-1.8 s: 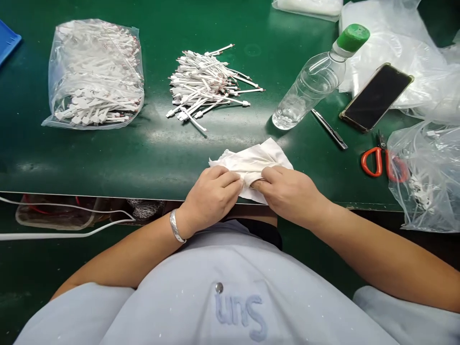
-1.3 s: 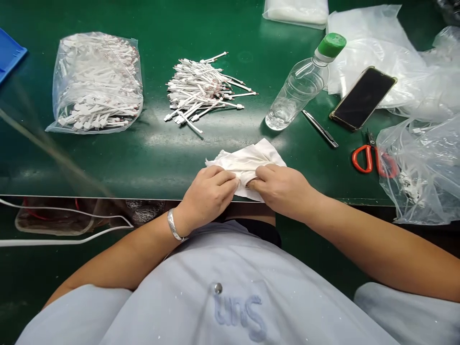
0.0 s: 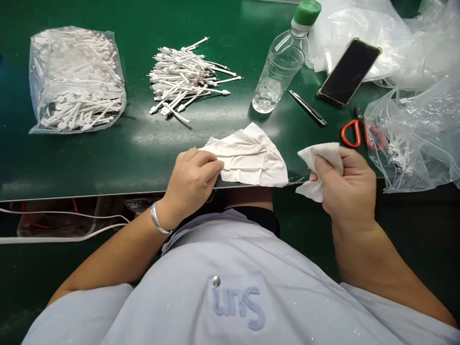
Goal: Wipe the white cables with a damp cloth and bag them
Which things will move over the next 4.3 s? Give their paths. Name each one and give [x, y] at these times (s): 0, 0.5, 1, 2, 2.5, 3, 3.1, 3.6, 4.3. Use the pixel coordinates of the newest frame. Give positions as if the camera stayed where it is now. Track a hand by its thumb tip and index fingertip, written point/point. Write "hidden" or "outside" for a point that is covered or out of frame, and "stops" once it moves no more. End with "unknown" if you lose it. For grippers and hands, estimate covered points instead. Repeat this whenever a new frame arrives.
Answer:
small white wiping cloth: [318, 167] [238, 163] [236, 164] [284, 143] [276, 141] [280, 139] [281, 139] [287, 137] [290, 136]
single short white cable: [239, 171] hidden hidden [142, 119] [112, 154] [75, 124] hidden hidden hidden
left hand: [221, 169]/[225, 170] [226, 172]/[227, 172] [225, 173]/[227, 173] [149, 134]/[151, 130] [95, 165]/[102, 162] [58, 125]/[69, 127] [70, 120]/[78, 119] [181, 114]/[174, 84] [177, 120]/[175, 110]
right hand: [311, 160]/[315, 154] [251, 174]/[240, 174] [250, 172]/[239, 174] [277, 156]/[279, 153] [273, 155]/[277, 155] [274, 154]/[277, 155] [273, 153]/[277, 154] [276, 152]/[278, 152] [278, 152]/[279, 152]

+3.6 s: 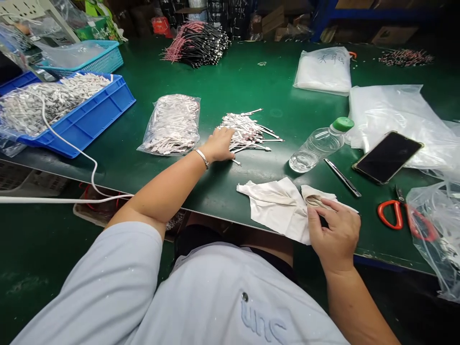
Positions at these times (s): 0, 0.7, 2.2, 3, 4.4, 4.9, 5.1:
bunch of short white cables: hidden [235, 149] [221, 159] [212, 175] [233, 233] stops
left hand: [232, 156]/[234, 136] [229, 160]/[228, 152] [230, 169]/[225, 170] [230, 177]/[229, 172] [246, 237]/[251, 237] [233, 229]/[229, 235] [234, 230]/[228, 236]
right hand: [309, 209]/[310, 209] [311, 210]/[311, 209] [266, 216]/[258, 204] [205, 185]/[198, 157] [221, 252]/[221, 259] [225, 249]/[221, 248] [226, 246]/[221, 246]

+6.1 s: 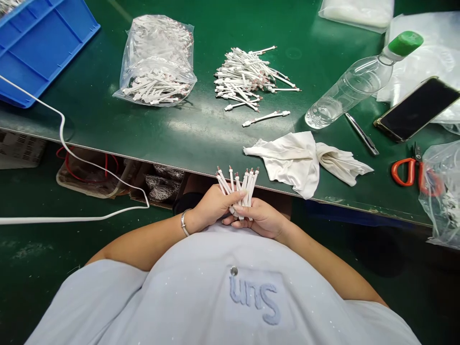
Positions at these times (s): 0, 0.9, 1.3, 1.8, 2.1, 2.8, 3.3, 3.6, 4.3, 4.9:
bunch of short white cables: [239, 192] [238, 195] [239, 198] [248, 180] [245, 132] [233, 123] [228, 123] [226, 125] [239, 141] [241, 141]
left hand: [250, 192]/[244, 199] [237, 179]/[243, 198] [236, 170]/[246, 202] [277, 178]/[275, 185] [268, 135]/[268, 142] [253, 126]/[251, 125] [249, 128]/[245, 124] [243, 111]/[240, 112] [250, 128]/[256, 121] [248, 126]/[254, 118]
right hand: [234, 209]/[227, 209] [251, 192]/[222, 203] [255, 191]/[219, 202] [235, 215]/[222, 200] [252, 179]/[245, 163] [256, 168]/[246, 159] [256, 166]/[247, 159] [257, 158]/[249, 152] [271, 154]/[272, 168] [263, 158]/[254, 164]

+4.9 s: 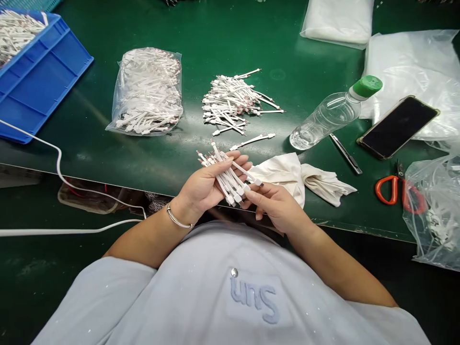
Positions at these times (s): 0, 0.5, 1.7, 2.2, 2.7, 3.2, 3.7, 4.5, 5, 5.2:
right hand: [246, 194]/[240, 194] [252, 186]/[246, 196] [246, 186]/[244, 188] [244, 188]/[247, 192] [242, 191]/[237, 200] [239, 194]/[239, 207] [234, 201]/[233, 205] [232, 200]/[233, 209] [236, 190]/[233, 187] [236, 185]/[231, 189]

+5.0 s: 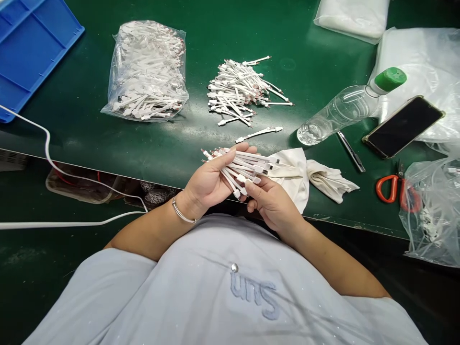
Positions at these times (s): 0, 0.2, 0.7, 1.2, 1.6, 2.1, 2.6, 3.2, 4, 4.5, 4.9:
bunch of short white cables: [239, 169] [237, 169] [237, 170] [238, 169] [238, 169] [236, 171] [223, 167] [217, 177] [223, 191] [223, 197] [220, 202]
left hand: [235, 151]/[246, 144] [238, 154]/[249, 148] [237, 153]/[247, 147] [232, 150]/[243, 139] [232, 151]/[243, 140] [230, 153]/[242, 144] [217, 151]/[227, 147] [223, 178]/[238, 171] [214, 229]/[223, 208] [219, 199]/[218, 214] [224, 207]/[221, 209]
right hand: [245, 182]/[240, 180] [245, 177]/[238, 182] [240, 185]/[238, 183] [241, 191]/[236, 193] [236, 195]/[233, 197] [232, 200]/[234, 204] [227, 225]/[226, 230] [228, 224]/[218, 224] [217, 211]/[208, 209] [215, 216]/[209, 217] [216, 214]/[209, 224]

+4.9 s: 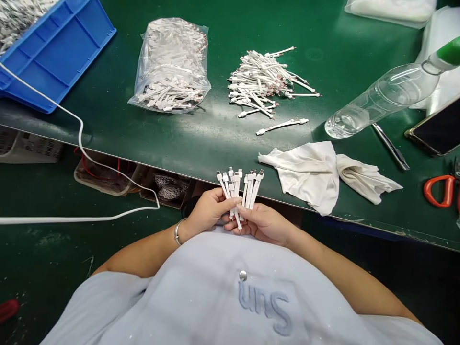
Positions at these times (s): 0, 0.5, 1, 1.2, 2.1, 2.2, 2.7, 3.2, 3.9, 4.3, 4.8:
left hand: [244, 198]/[239, 201] [246, 197]/[239, 208] [247, 198]/[240, 210] [249, 194]/[241, 209] [259, 204]/[248, 208] [259, 204]/[248, 210] [259, 203]/[250, 212] [260, 200]/[252, 210] [256, 198]/[249, 210] stops
right hand: [235, 205]/[226, 215] [237, 206]/[228, 216] [241, 201]/[227, 217] [245, 203]/[227, 219] [248, 206]/[231, 222] [250, 205]/[232, 223] [252, 204]/[234, 227] [252, 204]/[236, 229] [250, 204]/[236, 229] [251, 203]/[237, 229] [247, 204]/[235, 229]

